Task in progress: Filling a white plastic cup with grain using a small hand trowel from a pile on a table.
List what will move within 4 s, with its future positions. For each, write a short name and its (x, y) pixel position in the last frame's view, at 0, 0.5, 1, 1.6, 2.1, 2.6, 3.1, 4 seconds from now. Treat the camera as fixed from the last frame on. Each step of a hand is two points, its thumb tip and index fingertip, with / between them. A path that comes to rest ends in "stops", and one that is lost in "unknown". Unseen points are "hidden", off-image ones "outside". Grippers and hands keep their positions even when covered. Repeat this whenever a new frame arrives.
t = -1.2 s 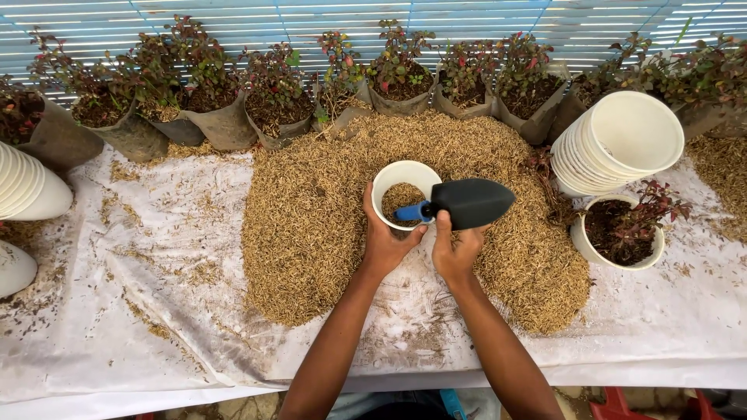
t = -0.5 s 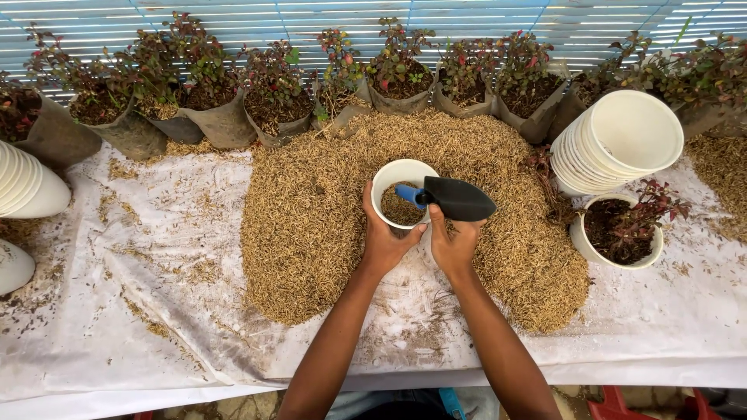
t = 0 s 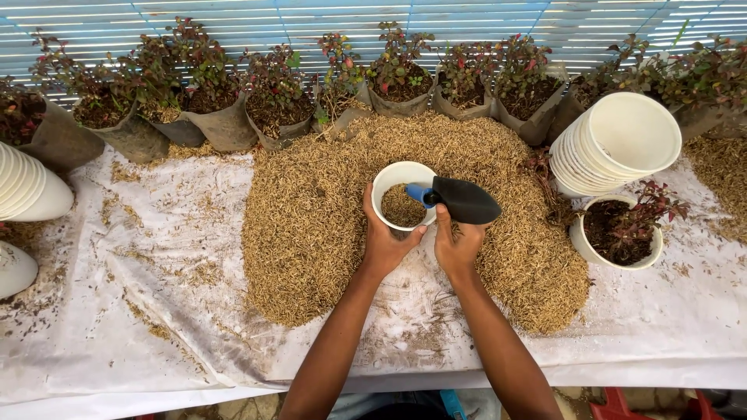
black hand trowel with blue handle: (454, 198) (449, 198) (438, 199) (452, 197) (458, 199) (455, 200) (457, 197) (451, 200)
right hand: (438, 208)/(440, 201) (434, 211)/(434, 205) (422, 214)/(423, 207) (441, 209)/(438, 201) (445, 211)/(444, 199) (445, 208)/(447, 197) (450, 211)/(450, 197) (437, 211)/(436, 203)

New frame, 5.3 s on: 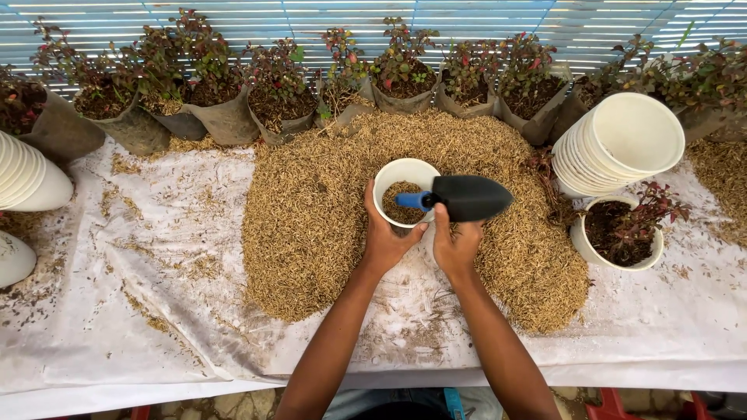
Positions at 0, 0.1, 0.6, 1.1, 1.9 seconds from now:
right hand: (438, 208)/(437, 199) (440, 209)/(440, 200) (451, 204)/(453, 191) (437, 208)/(439, 198) (435, 210)/(433, 204)

